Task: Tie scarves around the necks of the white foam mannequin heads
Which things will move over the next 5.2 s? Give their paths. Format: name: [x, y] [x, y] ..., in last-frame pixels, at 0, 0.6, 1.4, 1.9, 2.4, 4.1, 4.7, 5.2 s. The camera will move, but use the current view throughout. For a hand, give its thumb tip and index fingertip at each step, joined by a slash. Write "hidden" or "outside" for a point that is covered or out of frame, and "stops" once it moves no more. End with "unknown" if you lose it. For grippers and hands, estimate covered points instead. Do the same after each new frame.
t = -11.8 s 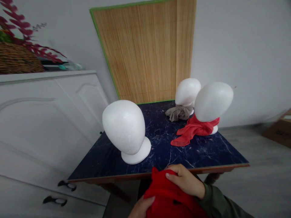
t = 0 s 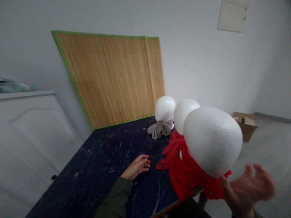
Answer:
white foam mannequin head: [212, 141] [209, 140] [154, 134] [130, 131] [128, 133] [64, 145] [78, 135] [87, 129]
bright red scarf: [190, 176] [190, 176] [164, 178] [151, 180] [149, 178] [144, 177] [139, 169] [139, 170]
left hand: [148, 159]/[148, 158] [149, 161]/[148, 158] [139, 153]/[146, 153] [130, 151]/[129, 149] [117, 160]/[117, 155] [102, 151]/[89, 151] unknown
right hand: [217, 170]/[260, 167] [205, 168]/[204, 162] unknown

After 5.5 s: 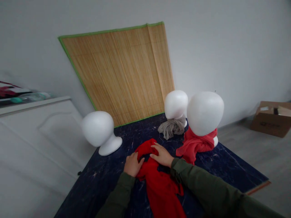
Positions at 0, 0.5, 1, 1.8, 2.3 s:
bright red scarf: [154, 173] [144, 170] [156, 164] [139, 171] [131, 139]
left hand: [140, 157]/[139, 152] [119, 155]/[121, 151] [123, 154]/[122, 150] [130, 151]/[135, 147] [125, 148]/[130, 146]
right hand: [151, 156]/[151, 146] [147, 183]/[148, 165] [158, 149]/[156, 147] [129, 151]/[126, 153] [118, 120]/[116, 118]

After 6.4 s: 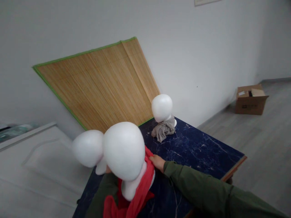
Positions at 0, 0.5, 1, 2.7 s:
white foam mannequin head: hidden hidden [31, 209] [62, 182]
coral pink scarf: hidden hidden [148, 168] [139, 159]

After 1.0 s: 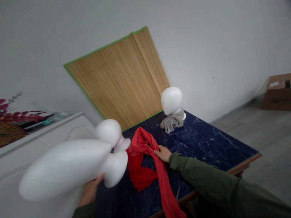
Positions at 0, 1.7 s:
white foam mannequin head: [73, 168] [90, 154]
coral pink scarf: [155, 154] [147, 146]
left hand: [104, 173]/[103, 172] [170, 155]/[170, 149]

